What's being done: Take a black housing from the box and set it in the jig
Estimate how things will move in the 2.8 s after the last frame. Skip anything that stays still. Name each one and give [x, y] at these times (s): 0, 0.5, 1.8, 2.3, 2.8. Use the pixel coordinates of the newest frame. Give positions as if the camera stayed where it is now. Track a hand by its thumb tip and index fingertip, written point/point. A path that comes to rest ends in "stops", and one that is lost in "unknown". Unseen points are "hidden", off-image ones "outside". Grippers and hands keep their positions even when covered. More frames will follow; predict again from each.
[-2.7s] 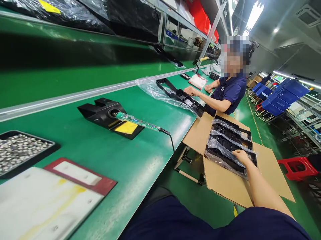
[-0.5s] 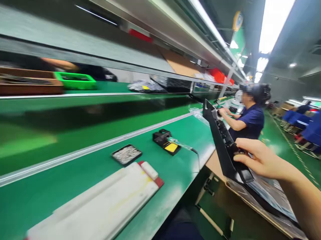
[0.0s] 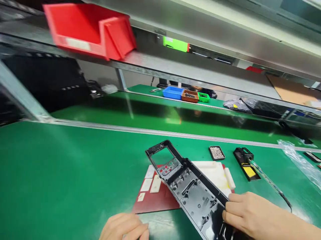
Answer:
black plastic housing: [193, 195] [184, 190] [176, 178] [177, 178] [178, 177]
right hand: [230, 224]/[234, 230] [220, 185]/[222, 185] [215, 153]/[217, 152] [212, 151]/[215, 152] [215, 158]/[214, 158]

